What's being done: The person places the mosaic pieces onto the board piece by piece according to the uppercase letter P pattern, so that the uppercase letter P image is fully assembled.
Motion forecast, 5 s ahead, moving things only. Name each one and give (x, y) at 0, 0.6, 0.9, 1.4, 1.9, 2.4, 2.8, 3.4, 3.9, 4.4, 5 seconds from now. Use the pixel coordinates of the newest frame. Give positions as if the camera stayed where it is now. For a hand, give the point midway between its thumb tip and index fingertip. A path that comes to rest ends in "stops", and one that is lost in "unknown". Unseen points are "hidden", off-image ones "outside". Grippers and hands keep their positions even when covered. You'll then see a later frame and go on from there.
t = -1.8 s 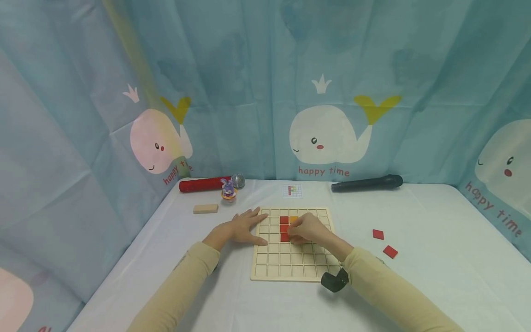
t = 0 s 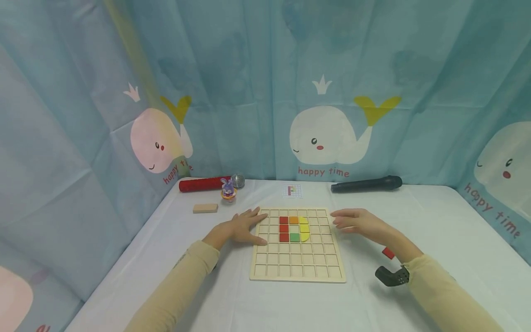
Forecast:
red square mosaic tile: (377, 235) (377, 235) (377, 235) (377, 235) (378, 235) (377, 233) (379, 230) (373, 226) (358, 227) (343, 229) (324, 234)
right hand: (330, 221) (354, 216) (362, 216) (368, 225) (369, 234) (369, 235) (370, 233) (367, 229) (353, 231) (338, 232) (319, 237)

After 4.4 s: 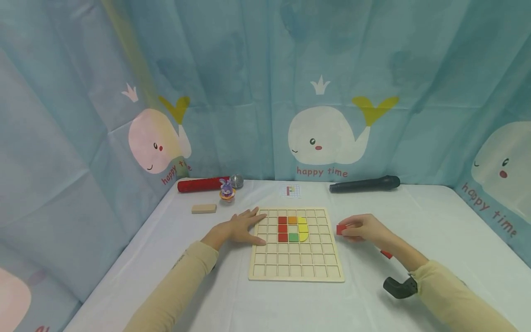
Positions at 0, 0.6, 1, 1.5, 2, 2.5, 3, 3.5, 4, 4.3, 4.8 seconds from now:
red square mosaic tile: (342, 229) (323, 234) (309, 238) (296, 244) (287, 246) (284, 247) stops
right hand: (337, 232) (317, 237) (304, 242) (291, 248) (282, 247) (280, 248) (280, 246) (285, 242) (301, 244) (317, 241) (342, 236)

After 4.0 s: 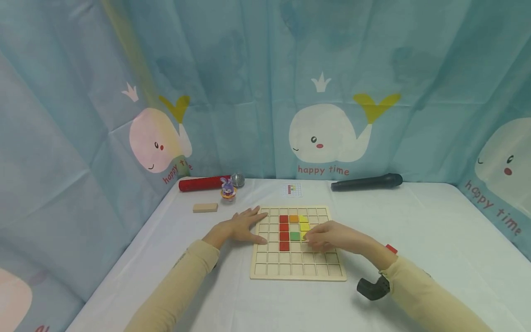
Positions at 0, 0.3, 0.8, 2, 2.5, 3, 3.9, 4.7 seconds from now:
red square mosaic tile: (392, 249) (392, 249) (392, 249) (392, 249) (389, 250) (390, 249) (381, 241) (340, 240)
right hand: (302, 243) (319, 240) (344, 235) (387, 238) (386, 249) (387, 252) (377, 240) (334, 242)

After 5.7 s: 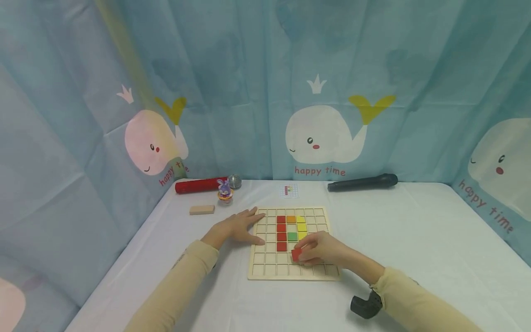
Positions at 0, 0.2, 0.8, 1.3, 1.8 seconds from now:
red square mosaic tile: (296, 255) (291, 255) (285, 255) stops
right hand: (292, 255) (285, 257) (279, 258) stops

